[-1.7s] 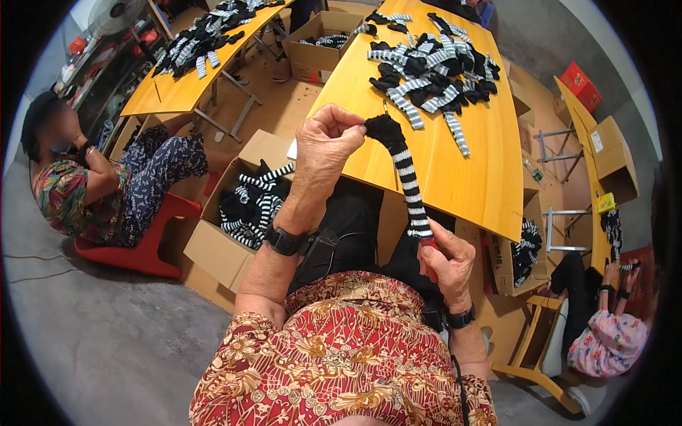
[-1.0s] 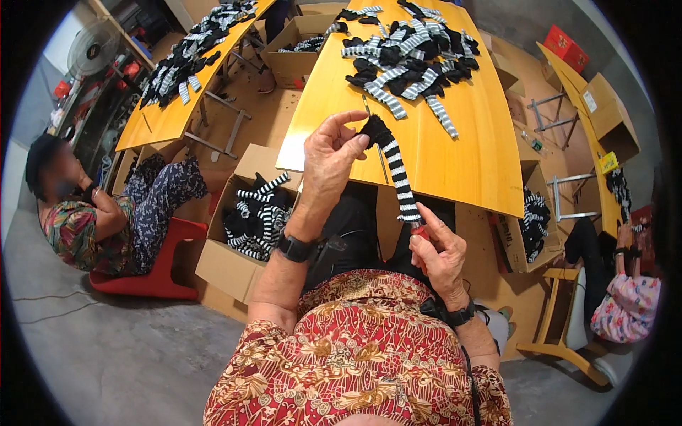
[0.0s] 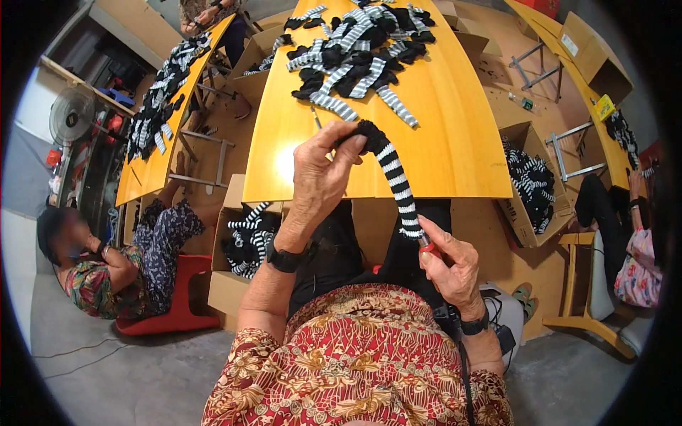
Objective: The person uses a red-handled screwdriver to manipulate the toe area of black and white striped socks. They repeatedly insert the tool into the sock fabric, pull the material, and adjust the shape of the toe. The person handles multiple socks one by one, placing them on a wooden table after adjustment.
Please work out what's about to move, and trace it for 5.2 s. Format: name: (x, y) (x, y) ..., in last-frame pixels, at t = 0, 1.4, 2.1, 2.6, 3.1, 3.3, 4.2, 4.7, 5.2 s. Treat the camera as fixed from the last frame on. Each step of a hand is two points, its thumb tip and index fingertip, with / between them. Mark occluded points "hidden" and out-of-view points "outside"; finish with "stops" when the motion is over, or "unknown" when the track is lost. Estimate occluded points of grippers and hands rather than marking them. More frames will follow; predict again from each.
black and white striped sock: (393, 170) (448, 176) (402, 176) (403, 175) (412, 157) (417, 147) (409, 164) (404, 171) (404, 179)
red-handled screwdriver: (427, 249) (467, 278) (426, 264) (421, 263) (415, 253) (416, 242) (422, 248) (422, 260) (431, 258)
left hand: (362, 141)/(362, 131) (417, 126)/(418, 83) (372, 134)/(374, 92) (353, 112)/(376, 82) (378, 107)/(379, 89) (392, 109)/(392, 98) (383, 134)/(382, 98) (376, 134)/(379, 125) (375, 129)/(380, 122)
right hand: (426, 256)/(421, 218) (472, 278)/(466, 235) (427, 272)/(426, 229) (423, 258)/(426, 233) (412, 257)/(423, 222) (413, 246)/(425, 212) (418, 250)/(425, 218) (421, 267)/(425, 230) (428, 257)/(430, 223)

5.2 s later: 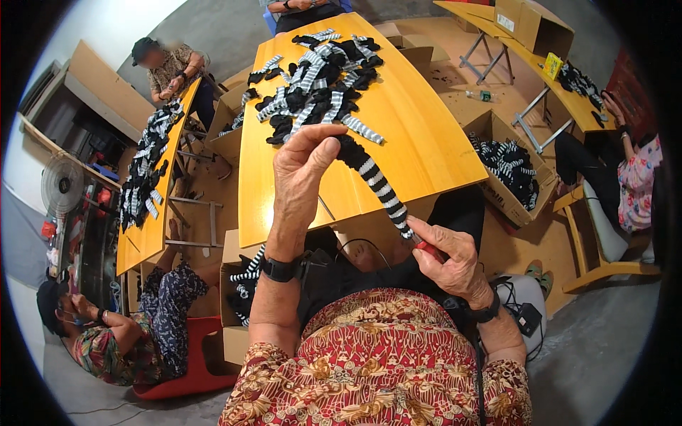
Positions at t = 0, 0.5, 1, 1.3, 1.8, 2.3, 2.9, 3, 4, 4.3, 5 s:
black and white striped sock: (376, 180) (378, 175) (380, 187) (365, 192) (375, 184) (375, 184) (360, 187) (361, 187) (356, 180) (347, 185) (354, 158)
red-handled screwdriver: (424, 247) (425, 248) (429, 253) (429, 254) (418, 255) (418, 256) (417, 255) (417, 256) (406, 252) (398, 251) (393, 238)
left hand: (340, 143)/(343, 138) (343, 146)/(339, 130) (344, 166)/(339, 152) (333, 163)/(328, 159) (341, 164)/(333, 159) (341, 157)/(339, 144) (319, 155)/(324, 147) (316, 154)/(322, 147) (314, 164)/(314, 152) (311, 159)/(312, 148) (326, 138)/(315, 116)
right hand: (422, 249)/(413, 215) (426, 253)/(412, 220) (430, 254)/(419, 220) (427, 258)/(414, 225) (420, 257)/(407, 223) (417, 261)/(405, 228) (418, 264)/(405, 231) (418, 264)/(404, 231) (407, 259)/(395, 224) (398, 254)/(385, 222) (394, 243)/(387, 205)

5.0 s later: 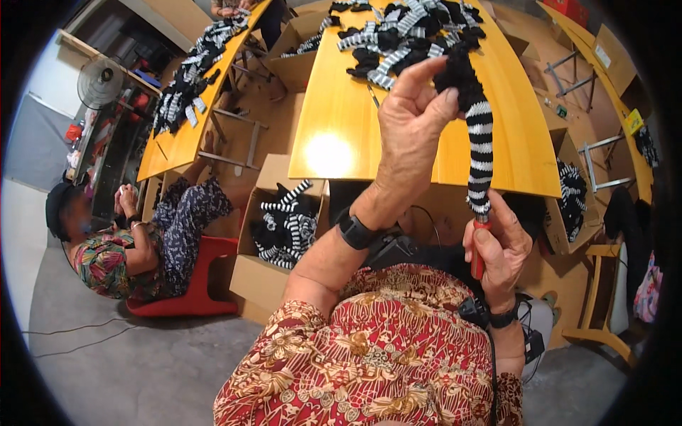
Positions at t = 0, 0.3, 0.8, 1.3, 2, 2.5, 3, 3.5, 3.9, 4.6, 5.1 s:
black and white striped sock: (480, 128) (465, 134) (482, 140) (466, 132) (470, 140) (452, 142) (448, 144) (461, 141) (453, 136) (460, 132) (458, 156)
red-handled screwdriver: (481, 228) (482, 233) (480, 234) (487, 232) (489, 234) (485, 239) (483, 236) (485, 239) (478, 241) (482, 237) (499, 241)
left hand: (458, 92)/(448, 63) (431, 90)/(436, 74) (458, 107)/(450, 90) (429, 94)/(433, 70) (435, 99)/(443, 81) (410, 99)/(409, 88) (409, 100)/(415, 83) (431, 94)/(434, 78) (419, 91)/(428, 79) (431, 92)/(437, 80) (448, 115)/(456, 116)
right hand: (480, 233)/(486, 190) (476, 241)/(480, 204) (475, 237)/(488, 200) (486, 236)/(486, 196) (491, 237)/(487, 197) (485, 242)/(479, 204) (484, 239)/(476, 202) (483, 242)/(479, 206) (481, 246)/(474, 203) (482, 242)/(480, 203) (504, 232)/(485, 199)

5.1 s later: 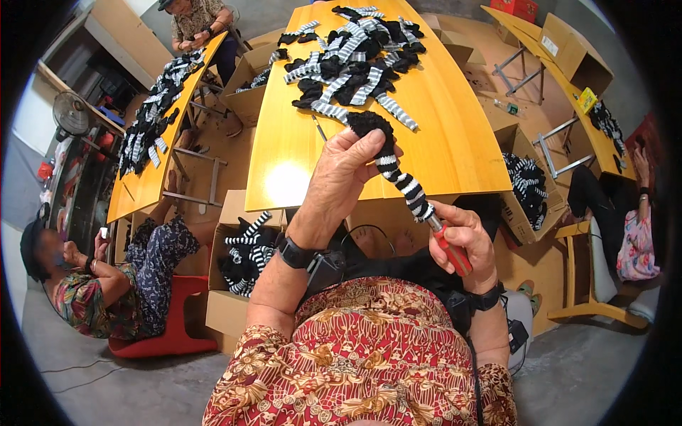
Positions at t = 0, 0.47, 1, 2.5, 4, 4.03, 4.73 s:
black and white striped sock: (389, 167) (386, 162) (383, 171) (390, 163) (389, 164) (389, 162) (376, 160)
red-handled screwdriver: (444, 240) (420, 242) (432, 242) (429, 236) (437, 236) (434, 235) (421, 245)
left hand: (375, 132)/(384, 131) (381, 128)/(384, 125) (353, 127)/(351, 119) (355, 142)/(356, 125) (382, 142)/(388, 130) (383, 141)/(388, 130) (369, 128)/(369, 121)
right hand: (448, 231)/(424, 203) (417, 241)/(413, 208) (429, 244)/(418, 214) (424, 242)/(420, 208) (438, 232)/(425, 204) (435, 234)/(422, 205) (416, 228)/(408, 196)

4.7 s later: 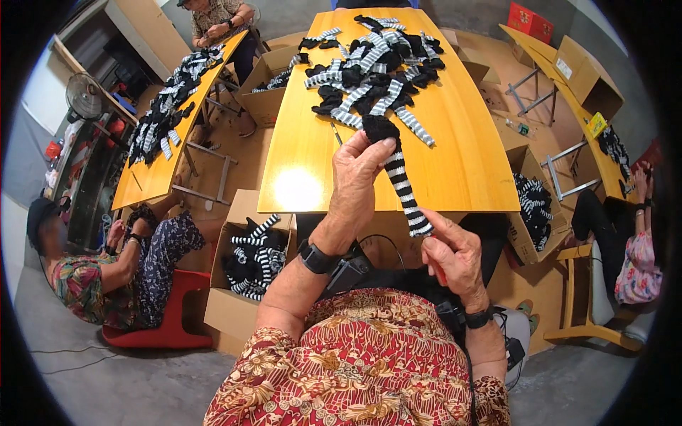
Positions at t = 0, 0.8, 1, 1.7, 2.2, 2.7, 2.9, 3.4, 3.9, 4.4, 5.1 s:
black and white striped sock: (396, 173) (404, 182) (410, 185) (397, 177) (391, 168) (407, 163) (398, 163) (397, 160) (389, 164) (392, 167) (381, 168)
red-handled screwdriver: (433, 259) (440, 269) (440, 270) (436, 249) (437, 250) (438, 250) (431, 241) (420, 241) (424, 240) hidden hidden
left hand: (391, 141)/(391, 134) (381, 138)/(377, 130) (385, 139)/(380, 125) (377, 140)/(379, 128) (361, 130)/(359, 121) (384, 145)/(387, 128) (382, 154)/(388, 141) (387, 151)/(390, 148) (360, 128)/(369, 124) (368, 136)/(377, 133) (370, 134)/(384, 136)
right hand: (429, 242)/(423, 210) (438, 249)/(431, 220) (440, 252)/(432, 223) (437, 249)/(428, 218) (437, 252)/(427, 220) (437, 250)/(430, 218) (426, 242)/(425, 208) (417, 242)/(419, 208) (417, 244)/(416, 206) (416, 240)/(414, 204) (409, 239)/(409, 204)

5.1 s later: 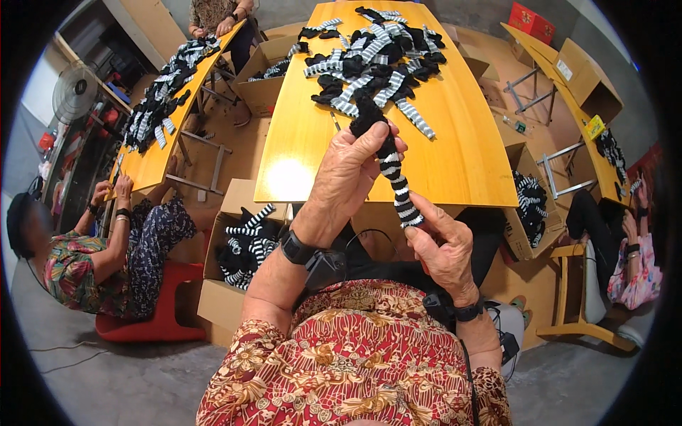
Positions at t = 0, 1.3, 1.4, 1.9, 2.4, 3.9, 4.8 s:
black and white striped sock: (388, 160) (429, 159) (433, 160) (414, 158) (413, 164) (426, 199) (419, 185)
red-handled screwdriver: hidden (453, 251) (452, 252) (443, 245) (434, 239) (461, 275) (449, 258)
left hand: (377, 124)/(391, 127) (404, 130)/(398, 118) (408, 134)/(402, 124) (396, 121)/(392, 110) (396, 124)/(389, 107) (394, 145)/(400, 139) (382, 148)/(385, 135)
right hand: (412, 232)/(413, 197) (459, 238)/(447, 202) (457, 239)/(448, 202) (432, 238)/(435, 201) (431, 234)/(434, 203) (467, 264)/(450, 232) (442, 252)/(444, 221)

